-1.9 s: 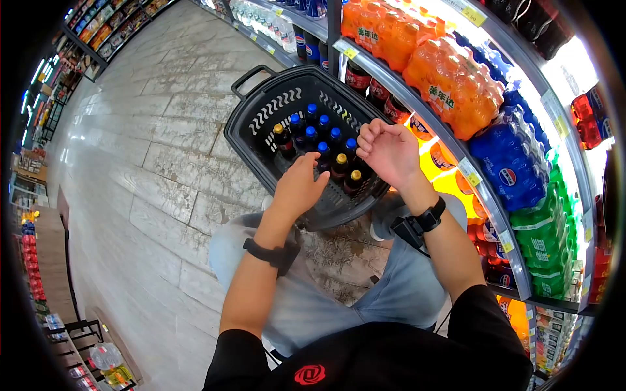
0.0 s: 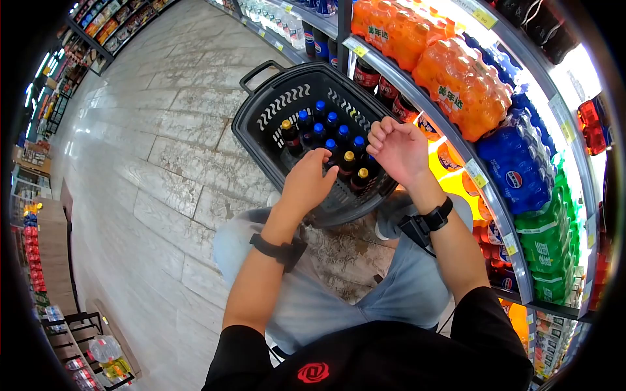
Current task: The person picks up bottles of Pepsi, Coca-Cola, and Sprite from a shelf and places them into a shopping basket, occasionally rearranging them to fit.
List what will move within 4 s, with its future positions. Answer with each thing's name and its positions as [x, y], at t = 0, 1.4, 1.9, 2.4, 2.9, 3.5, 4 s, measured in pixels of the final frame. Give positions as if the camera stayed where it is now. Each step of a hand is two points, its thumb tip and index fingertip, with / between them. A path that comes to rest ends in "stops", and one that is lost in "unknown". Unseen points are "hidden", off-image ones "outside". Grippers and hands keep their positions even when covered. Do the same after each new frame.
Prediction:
left hand: [334, 166]/[328, 151] [291, 132]/[300, 153] [290, 130]/[300, 152] [289, 127]/[303, 149] [282, 130]/[299, 150] [291, 127]/[308, 144] [292, 125]/[309, 143]
right hand: [398, 121]/[393, 131] [394, 125]/[390, 130] [390, 115]/[398, 133] [386, 122]/[395, 135] [529, 30]/[524, 29] unknown

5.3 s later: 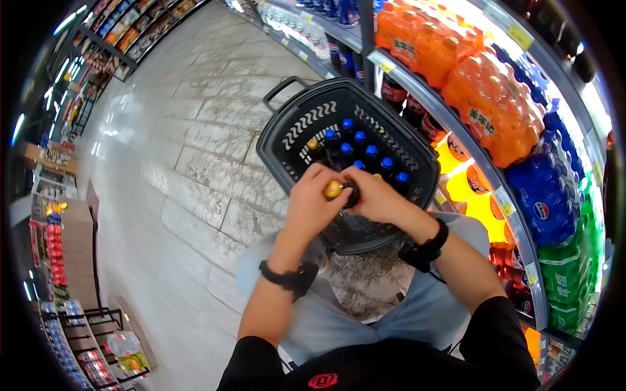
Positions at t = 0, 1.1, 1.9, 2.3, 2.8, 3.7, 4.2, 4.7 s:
yellow-capped Coca-Cola bottle: [344, 194] [328, 164] [332, 169] stops
yellow-capped Coca-Cola bottle: hidden hidden hidden hidden hidden [356, 182] [349, 196] [336, 193]
left hand: [347, 191]/[341, 178] [335, 157]/[329, 151] [364, 198]/[360, 188] [366, 200]/[360, 190] [364, 198]/[358, 188] [316, 163]/[318, 152] [329, 183]/[315, 175] [340, 180]/[326, 176]
right hand: [349, 209]/[342, 178] [356, 209]/[361, 193] [444, 127]/[443, 117] unknown

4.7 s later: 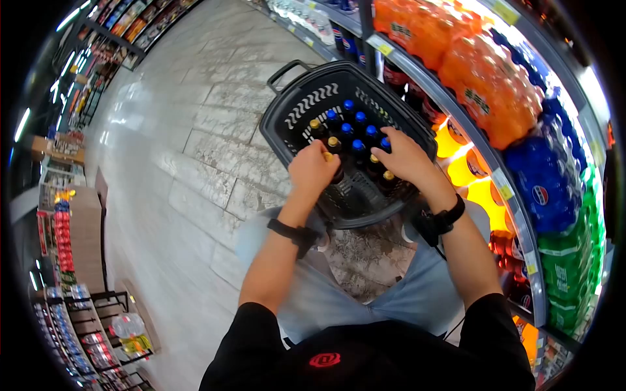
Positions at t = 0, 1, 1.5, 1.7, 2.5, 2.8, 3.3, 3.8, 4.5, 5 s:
yellow-capped Coca-Cola bottle: [333, 167] [343, 163] hidden hidden hidden hidden hidden hidden hidden [343, 158]
yellow-capped Coca-Cola bottle: hidden hidden hidden hidden hidden hidden [377, 25] [346, 155] [346, 173] [355, 174]
left hand: [335, 154]/[323, 151] [348, 155]/[342, 150] [365, 167]/[359, 165] [362, 158]/[357, 152] [348, 151]/[344, 144] [349, 152]/[345, 145] [338, 136]/[336, 127] [324, 140]/[318, 127] [350, 171]/[344, 161] [361, 172]/[358, 165]
right hand: [373, 147]/[383, 129] [384, 141]/[393, 134] [379, 150]/[389, 144] [385, 141]/[391, 133] unknown

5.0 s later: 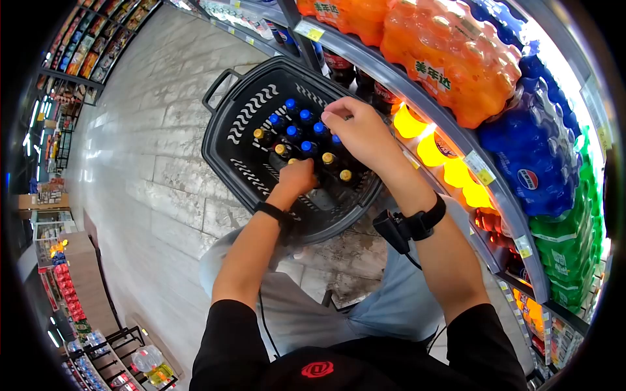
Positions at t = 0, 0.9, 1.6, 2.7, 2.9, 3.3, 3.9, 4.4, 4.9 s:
yellow-capped Coca-Cola bottle: hidden hidden hidden hidden hidden [272, 187] [307, 198] [319, 191] [327, 192]
left hand: [314, 177]/[310, 170] [311, 184]/[307, 171] [288, 194]/[282, 179] [271, 193]/[267, 181] [253, 183]/[250, 171] [233, 191]/[226, 167] [302, 199]/[295, 186] [328, 186]/[328, 182] [328, 192]/[321, 177]
right hand: [323, 114]/[326, 113] [329, 112]/[336, 104] unknown

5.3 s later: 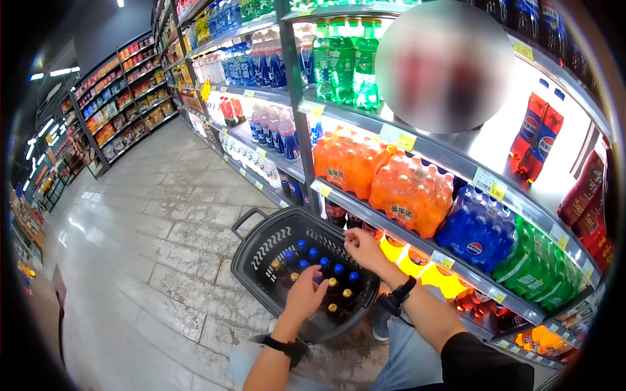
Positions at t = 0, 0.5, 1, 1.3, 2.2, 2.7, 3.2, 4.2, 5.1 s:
green Sprite bottle: [367, 66] [367, 66] [369, 67] [366, 67] [308, 298] [276, 282] [281, 283] [278, 288] [278, 288]
left hand: [326, 283]/[318, 269] [302, 282]/[294, 268] [303, 283]/[298, 273] [306, 284]/[302, 274] [298, 286]/[290, 281] [273, 271]/[263, 272] [274, 276]/[271, 273] [314, 280]/[313, 276] [304, 277]/[300, 267]
right hand: [346, 240]/[347, 230] [361, 80]/[381, 61] [358, 76]/[382, 59] [355, 85]/[374, 57] [317, 312]/[313, 285] [323, 262]/[325, 257] [327, 260]/[326, 255] [326, 265]/[327, 259] [329, 77]/[362, 58]

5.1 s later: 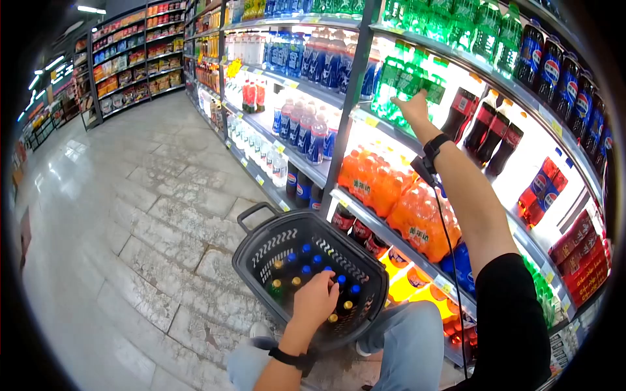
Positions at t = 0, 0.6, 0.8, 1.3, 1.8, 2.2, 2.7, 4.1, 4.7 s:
green Sprite bottle: [409, 88] [413, 91] [401, 116] [351, 286] [327, 304] [309, 291] [293, 296] hidden hidden
left hand: [337, 283]/[332, 272] [335, 285]/[330, 274] [331, 285]/[326, 272] [335, 282]/[324, 264] [325, 288]/[319, 277] [309, 282]/[299, 276] [291, 289]/[284, 283] [332, 279]/[328, 269] [328, 279]/[322, 272]
right hand: [392, 96]/[423, 89] [395, 106]/[421, 88] [383, 152]/[403, 119] [366, 301]/[361, 271] [330, 324]/[331, 297] [354, 257]/[347, 255] [372, 248]/[364, 246] [417, 162]/[423, 151] [421, 90]/[436, 97]

